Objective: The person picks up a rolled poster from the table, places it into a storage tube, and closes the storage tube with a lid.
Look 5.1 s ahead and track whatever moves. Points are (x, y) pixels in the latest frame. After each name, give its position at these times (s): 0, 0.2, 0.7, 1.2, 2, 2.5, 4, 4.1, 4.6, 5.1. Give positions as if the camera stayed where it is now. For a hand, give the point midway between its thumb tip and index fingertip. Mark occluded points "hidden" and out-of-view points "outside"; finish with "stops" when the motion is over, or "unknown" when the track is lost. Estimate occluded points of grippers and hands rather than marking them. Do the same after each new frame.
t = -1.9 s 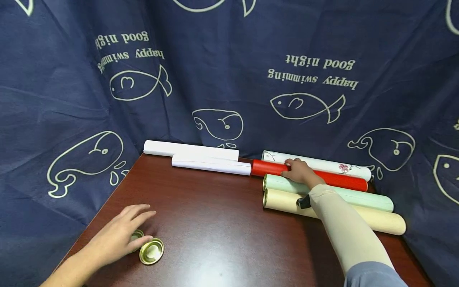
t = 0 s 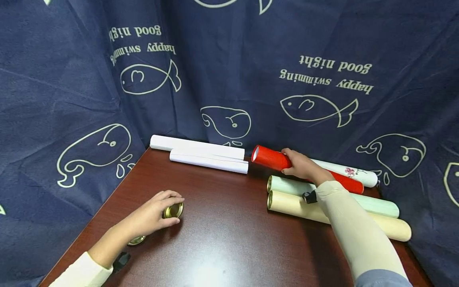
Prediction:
red storage tube: (308, 169) (308, 167) (308, 173) (308, 172) (329, 177) (343, 198) (326, 225) (325, 224) (329, 223) (332, 220)
rolled white poster: (209, 161) (209, 161) (209, 161) (209, 161) (209, 161) (210, 162) (208, 190) (213, 191) (232, 202) (240, 199)
round gold metal lid: (173, 210) (177, 208) (163, 241) stops
left hand: (185, 212) (189, 210) (175, 245) (178, 236) (223, 164) (219, 163) (231, 196) (237, 197) (239, 203) (212, 191)
right hand: (286, 162) (286, 161) (283, 166) (281, 165) (293, 173) (306, 188) (293, 216) (292, 216) (294, 216) (296, 213)

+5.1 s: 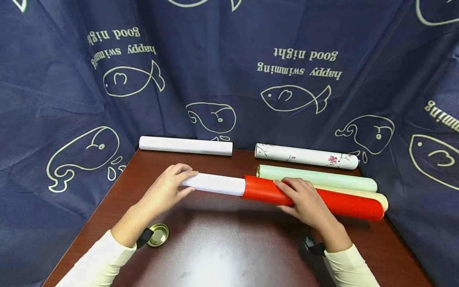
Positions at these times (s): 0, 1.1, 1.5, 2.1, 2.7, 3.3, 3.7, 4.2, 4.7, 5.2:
red storage tube: (313, 199) (302, 193) (302, 194) (306, 196) (306, 196) (303, 200) (297, 203) (291, 210) (293, 209) (300, 205)
round gold metal lid: (157, 234) (157, 234) (157, 234) (157, 234) (158, 232) (157, 235) (177, 215) (222, 201) (224, 202) (233, 195)
left hand: (200, 183) (233, 191) (211, 198) (186, 214) (174, 235) (168, 238) (189, 217) (229, 201) (233, 204) (241, 197)
right hand: (281, 196) (274, 191) (275, 190) (278, 192) (280, 191) (276, 195) (269, 200) (265, 207) (265, 208) (270, 202)

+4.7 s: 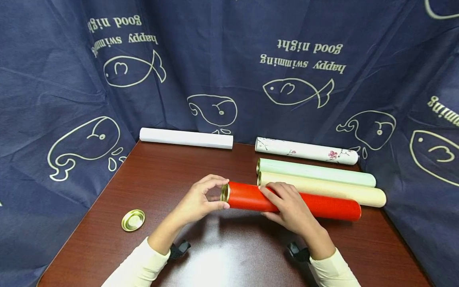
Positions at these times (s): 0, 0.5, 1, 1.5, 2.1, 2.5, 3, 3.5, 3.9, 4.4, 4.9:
red storage tube: (293, 203) (301, 198) (316, 192) (322, 183) (321, 188) stops
white floral storage tube: (306, 151) (306, 151) (306, 151) (306, 151) (306, 151) (306, 151) (306, 151) (306, 151) (305, 146) (306, 148) (292, 147)
rolled white poster: (186, 138) (186, 138) (186, 138) (186, 138) (186, 138) (188, 138) (187, 142) (186, 145) (183, 150) (179, 159) (177, 165)
round gold metal lid: (225, 194) (235, 187) (252, 183) (261, 170) (260, 179) stops
left hand: (234, 196) (242, 190) (220, 174) (201, 164) (200, 152) (200, 143) (206, 146) (205, 151) (202, 154) (198, 164) (192, 170)
right hand: (265, 201) (271, 196) (285, 189) (292, 179) (290, 185) (308, 182) (314, 179) (305, 160) (291, 143) (279, 142) unknown

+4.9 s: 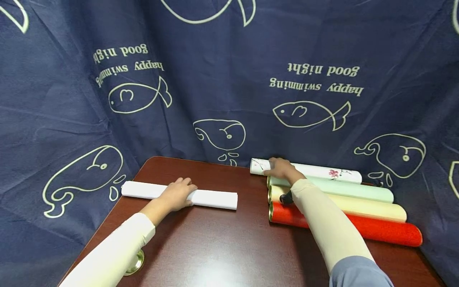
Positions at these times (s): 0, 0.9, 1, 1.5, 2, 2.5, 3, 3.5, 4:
white floral storage tube: (306, 171) (280, 168) (276, 166) (289, 164) (341, 198) (355, 241) (348, 251) (338, 255) (344, 258)
rolled white poster: (179, 195) (177, 203) (177, 203) (175, 206) (170, 209) (182, 228) (187, 236) (212, 241) (232, 245)
left hand: (197, 196) (195, 206) (194, 205) (194, 208) (191, 210) (200, 227) (215, 237) (248, 245) (223, 237)

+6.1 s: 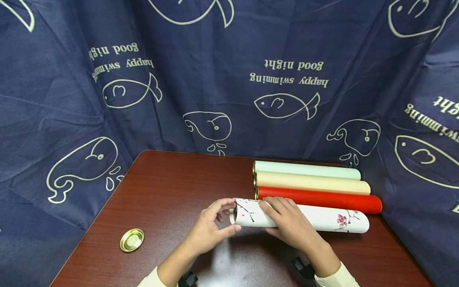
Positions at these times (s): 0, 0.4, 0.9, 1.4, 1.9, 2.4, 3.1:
white floral storage tube: (302, 217) (306, 219) (305, 218) (298, 216) (293, 216) (298, 216) (318, 209)
round gold metal lid: (132, 240) (132, 240) (136, 239) (190, 212) (226, 208) (225, 208) (257, 203)
left hand: (242, 216) (190, 224) (147, 241) (197, 212) (235, 209) (238, 210) (199, 212)
right hand: (265, 217) (271, 218) (272, 215) (263, 213) (258, 215) (257, 215) (278, 206)

